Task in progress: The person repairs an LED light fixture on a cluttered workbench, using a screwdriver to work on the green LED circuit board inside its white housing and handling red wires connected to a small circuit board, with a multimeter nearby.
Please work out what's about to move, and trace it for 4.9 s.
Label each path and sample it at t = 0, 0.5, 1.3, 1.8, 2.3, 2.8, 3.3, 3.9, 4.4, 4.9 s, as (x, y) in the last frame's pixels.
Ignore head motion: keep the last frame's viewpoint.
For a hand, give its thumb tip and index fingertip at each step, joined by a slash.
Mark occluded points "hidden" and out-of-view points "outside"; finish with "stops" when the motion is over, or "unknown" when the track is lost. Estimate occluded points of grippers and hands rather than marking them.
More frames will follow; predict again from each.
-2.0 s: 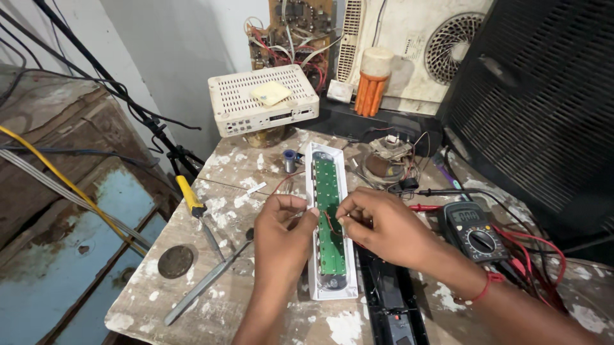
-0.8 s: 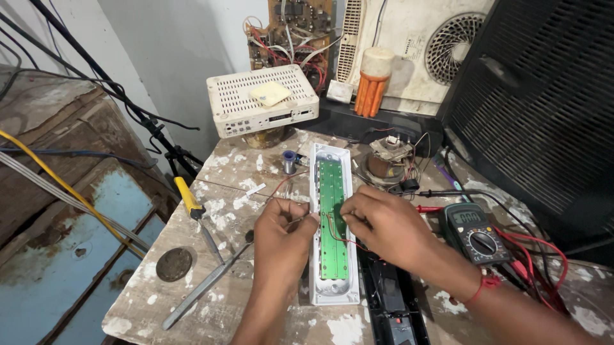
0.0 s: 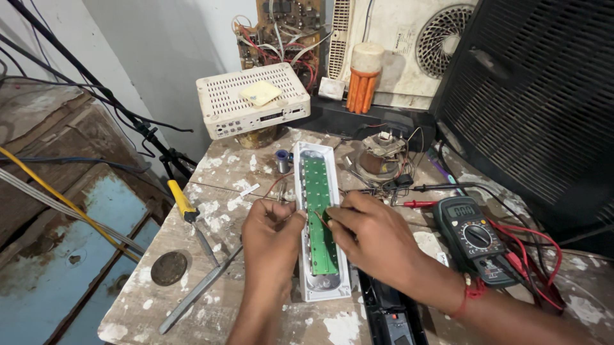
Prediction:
white light housing with green LED board: (320, 222) (319, 222) (323, 217) (327, 219) (327, 220) (323, 227) (320, 240) (318, 246) stops
screwdriver with translucent yellow handle: hidden hidden hidden hidden hidden hidden hidden (265, 246) (267, 256) (268, 212)
left hand: (301, 214)/(287, 213) (298, 213)/(285, 212) (302, 212)/(286, 211) (303, 212)/(292, 209) (304, 214)/(293, 210) (301, 221)/(291, 215) (298, 229)/(297, 224) (238, 219)/(228, 211) (167, 225)/(155, 224) (243, 195)/(240, 186)
right hand: (332, 228)/(331, 212) (331, 231)/(327, 211) (335, 211)/(345, 182) (337, 208)/(334, 202) (337, 212)/(336, 199) (344, 208)/(340, 210) (335, 216)/(340, 207) (311, 209)/(319, 200) (291, 272)/(266, 265) (293, 224)/(264, 212)

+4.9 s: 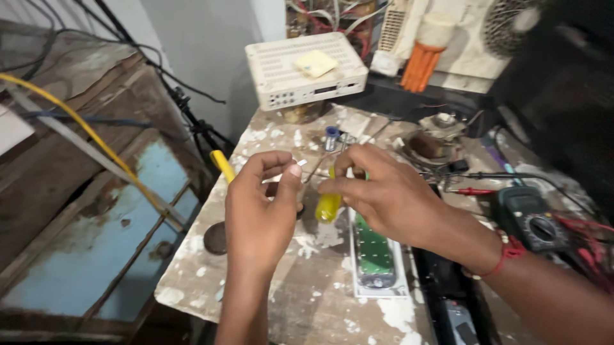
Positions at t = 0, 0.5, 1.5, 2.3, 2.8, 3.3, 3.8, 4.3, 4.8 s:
white light housing with green LED board: (374, 235) (374, 235) (369, 223) stops
screwdriver with translucent yellow handle: (333, 187) (419, 143) (437, 156) (435, 158) (436, 158) (440, 156) (438, 157) (442, 156) (445, 157)
left hand: (298, 169)/(292, 159) (358, 179)/(362, 168) (345, 206)/(338, 199) (344, 209)/(339, 208) stops
right hand: (346, 202)/(320, 188) (415, 138)/(409, 123) (444, 134)/(443, 116) (442, 135)/(441, 119) (441, 135)/(440, 119) (444, 135)/(444, 118) (442, 137)/(442, 120) (436, 143)/(440, 126) (438, 142)/(441, 126)

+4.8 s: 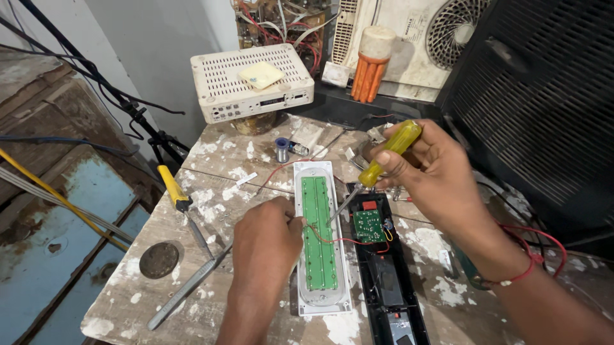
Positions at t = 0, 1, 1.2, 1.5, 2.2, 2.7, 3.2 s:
screwdriver with translucent yellow handle: (376, 171) (285, 214) (285, 243) (290, 268) (293, 277) stops
left hand: (300, 220)/(294, 217) (251, 164)/(278, 167) (275, 190)/(270, 194) (283, 211)/(271, 214) (286, 209)/(276, 213) (297, 209)/(283, 213) (290, 192)/(280, 199)
right hand: (381, 153)/(386, 137) (293, 198)/(294, 198) (328, 197)/(328, 193) (351, 206)/(351, 203) (326, 232)/(323, 226) (332, 213)/(336, 203) (342, 196)/(339, 192)

